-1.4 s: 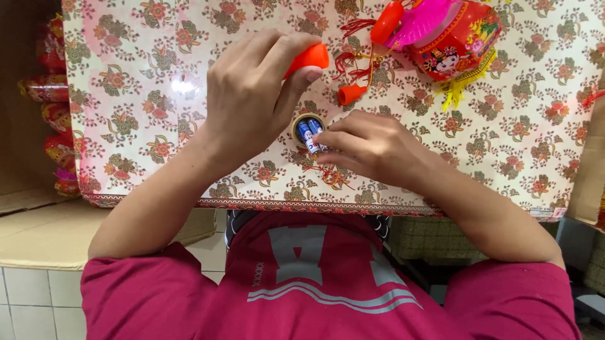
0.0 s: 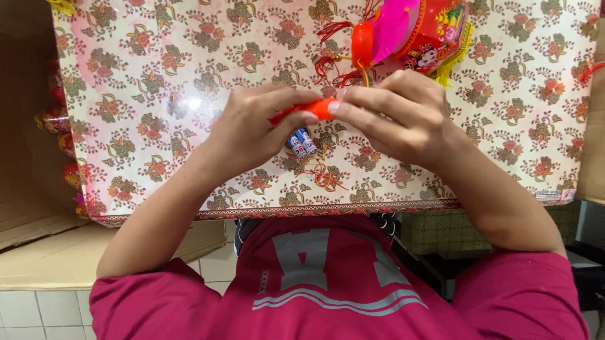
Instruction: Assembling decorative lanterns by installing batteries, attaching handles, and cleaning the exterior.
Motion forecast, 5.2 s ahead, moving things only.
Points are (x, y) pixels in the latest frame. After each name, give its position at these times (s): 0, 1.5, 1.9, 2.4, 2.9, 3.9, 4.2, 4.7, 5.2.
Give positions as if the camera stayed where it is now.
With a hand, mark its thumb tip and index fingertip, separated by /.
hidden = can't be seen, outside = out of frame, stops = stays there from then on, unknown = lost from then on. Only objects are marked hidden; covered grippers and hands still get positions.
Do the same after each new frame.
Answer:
small red lantern with pink roof: (425, 34) (425, 34) (425, 34) (425, 34) (411, 38) (299, 42) (319, 58) (321, 74) (314, 58)
orange tube lantern handle: (304, 112) (312, 93) (313, 97) (318, 103) (283, 56) (229, 28) (253, 45) (264, 59) (244, 46)
white wiping cloth: hidden hidden hidden hidden hidden hidden (391, 35) (350, 80) (331, 105)
left hand: (318, 117)/(320, 100) (319, 109)/(297, 74) (313, 101)/(291, 90) (316, 99)/(301, 93) (288, 79)/(283, 56) (280, 67)/(272, 16) (305, 89)/(297, 47) (324, 113)/(304, 62) (300, 96)/(296, 49)
right hand: (338, 123)/(332, 106) (348, 97)/(352, 81) (346, 107)/(350, 85) (346, 109)/(348, 86) (382, 70)/outside unknown

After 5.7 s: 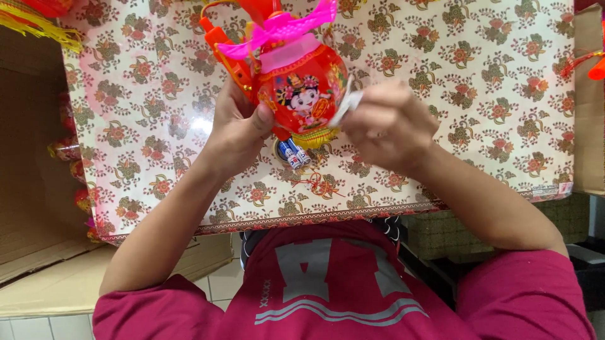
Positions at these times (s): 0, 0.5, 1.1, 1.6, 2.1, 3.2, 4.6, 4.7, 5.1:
small red lantern with pink roof: (299, 83) (310, 86) (319, 96) (297, 97) (300, 93) (298, 95) (295, 105) (297, 103) (307, 108)
orange tube lantern handle: (232, 62) (241, 75) (246, 89) (222, 69) (229, 57) (220, 58) (243, 48) (244, 46) (251, 48)
white wiping cloth: (346, 104) (358, 94) (359, 91) (334, 117) (351, 98) (343, 64) (342, 101) (347, 89) (352, 91)
left hand: (268, 112)/(278, 65) (296, 131)/(282, 68) (300, 142)/(277, 81) (281, 127)/(264, 73) (283, 130)/(282, 75) (292, 122)/(277, 64) (283, 144)/(301, 102) (286, 147)/(299, 105) (296, 144)/(288, 74)
right hand: (343, 118)/(346, 118) (356, 102)/(356, 103) (365, 89)/(363, 77) (327, 128)/(330, 129) (354, 109)/(355, 104) (344, 167)/(354, 75) (324, 183)/(357, 89) (335, 176)/(356, 83) (343, 170)/(343, 78)

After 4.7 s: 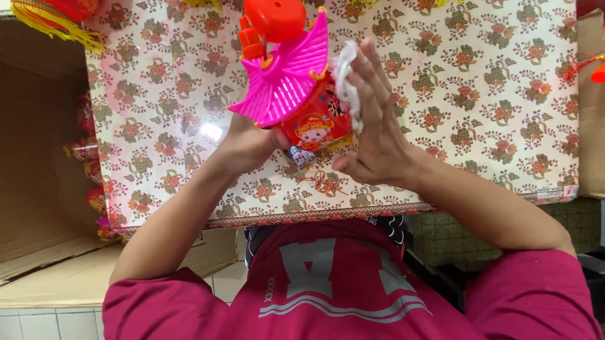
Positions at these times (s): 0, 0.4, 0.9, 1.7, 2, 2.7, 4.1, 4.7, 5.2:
small red lantern with pink roof: (301, 99) (309, 103) (288, 91) (295, 109) (310, 118) (306, 111) (294, 93) (294, 85) (299, 88)
orange tube lantern handle: (251, 45) (257, 46) (244, 38) hidden hidden hidden (269, 70) (261, 66) (272, 66)
white wiping cloth: (347, 85) (351, 87) (321, 108) (332, 101) (335, 132) (363, 82) (340, 105) (342, 109) (329, 109)
left hand: (289, 140)/(303, 102) (299, 138)/(293, 72) (276, 125)/(295, 85) (281, 138)/(271, 54) (303, 137)/(295, 69) (284, 131)/(275, 74) (303, 109)/(251, 54) (303, 102)/(248, 44) (310, 105)/(253, 48)
right hand: (336, 169)/(355, 79) (343, 162)/(344, 75) (335, 203)/(342, 111) (332, 158)/(355, 87) (333, 169)/(340, 95) (345, 159)/(356, 63) (343, 112)/(344, 104) (341, 115)/(344, 110) (323, 125)/(327, 112)

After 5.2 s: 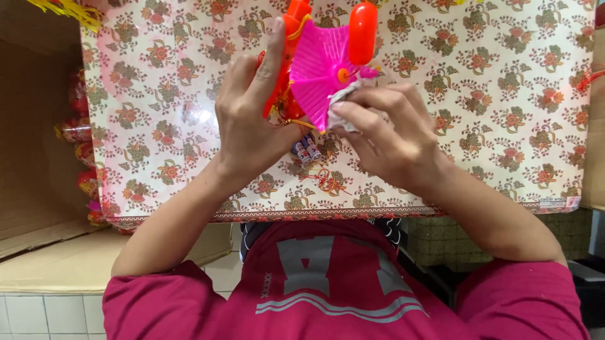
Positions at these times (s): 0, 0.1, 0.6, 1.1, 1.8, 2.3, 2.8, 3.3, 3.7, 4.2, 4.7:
small red lantern with pink roof: (312, 80) (312, 82) (326, 99) (321, 96) (319, 97) (322, 104) (328, 97) (323, 122) (320, 125) (327, 130) (328, 125)
orange tube lantern handle: (285, 55) (285, 54) (319, 66) (314, 69) (322, 85) (326, 83) (306, 64) (326, 67) (333, 72) (354, 83) (339, 71)
white wiping cloth: (342, 104) (345, 106) (360, 115) (334, 132) (350, 112) (370, 103) (425, 97) (410, 98) (432, 46) (361, 135) (401, 130)
left hand: (321, 99)/(268, 33) (323, 100)/(272, 34) (327, 101)/(303, 66) (332, 105)/(316, 66) (320, 97)/(329, 79) (314, 109)/(324, 74) (331, 117)/(287, 53) (339, 134)/(304, 57) (331, 125)/(320, 62) (347, 139)/(334, 79) (338, 124)/(320, 72)
right hand: (335, 120)/(341, 107) (333, 126)/(344, 106) (342, 125)/(357, 116) (332, 141)/(339, 133) (346, 117)/(351, 117) (376, 84)/(390, 81) (397, 63)/(406, 42) (360, 92)/(359, 83) (420, 49)/(434, 26) (353, 118)/(355, 120) (392, 139)/(411, 135)

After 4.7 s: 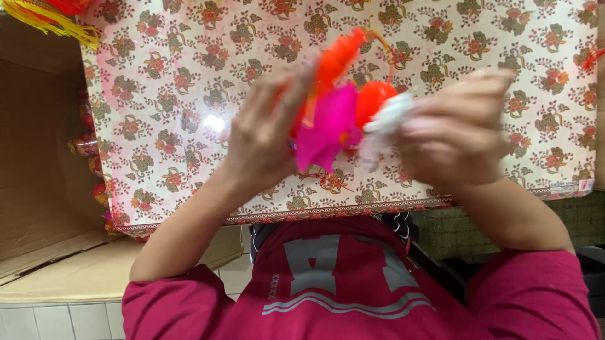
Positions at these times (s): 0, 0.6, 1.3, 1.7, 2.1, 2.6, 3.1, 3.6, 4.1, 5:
small red lantern with pink roof: (321, 123) (304, 111) (327, 110) (332, 108) (305, 94) (276, 77) (282, 85) (325, 84) (345, 82) (591, 107)
orange tube lantern handle: (328, 68) (257, 98) (287, 107) (290, 100) (251, 85) (204, 52) (222, 48) (268, 67) (272, 130) (492, 115)
white wiping cloth: (386, 123) (379, 97) (362, 89) (369, 83) (351, 109) (365, 71) (385, 33) stops
left hand: (334, 121)/(307, 71) (328, 117)/(269, 76) (330, 123)/(284, 91) (329, 118)/(284, 80) (312, 98)/(250, 61) (294, 89)/(217, 44) (274, 82)/(242, 26) (262, 76)/(256, 31) (279, 73)/(256, 15) (378, 54)/outside
right hand: (383, 132)/(402, 127) (388, 104)/(406, 104) (351, 97)/(363, 101) (360, 78)/(373, 82) (345, 95)/(357, 92) (369, 53)/(378, 54) (336, 93)/(345, 39) (335, 124)/(374, 36) (356, 92)/(410, 20) (456, 93)/(548, 36)

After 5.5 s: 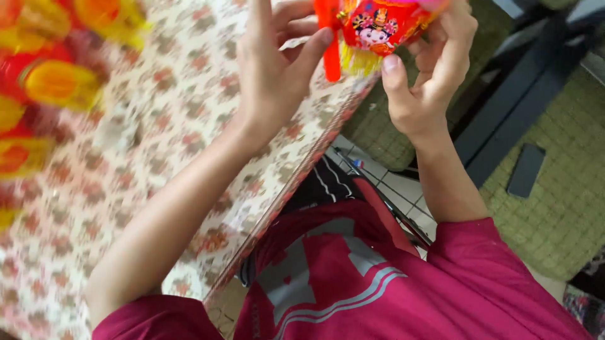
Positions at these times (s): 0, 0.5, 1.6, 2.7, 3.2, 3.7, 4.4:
small red lantern with pink roof: (383, 21) outside outside (388, 25) stops
orange tube lantern handle: (329, 38) outside outside (360, 14) stops
large red lantern with yellow tassel: hidden hidden hidden hidden hidden outside (88, 15)
left hand: (326, 30)/outside outside (411, 5)/outside (51, 4)/(62, 11) outside outside (68, 157)/(78, 149)
right hand: (395, 59)/(428, 4) (466, 18)/outside (459, 10)/outside outside unknown

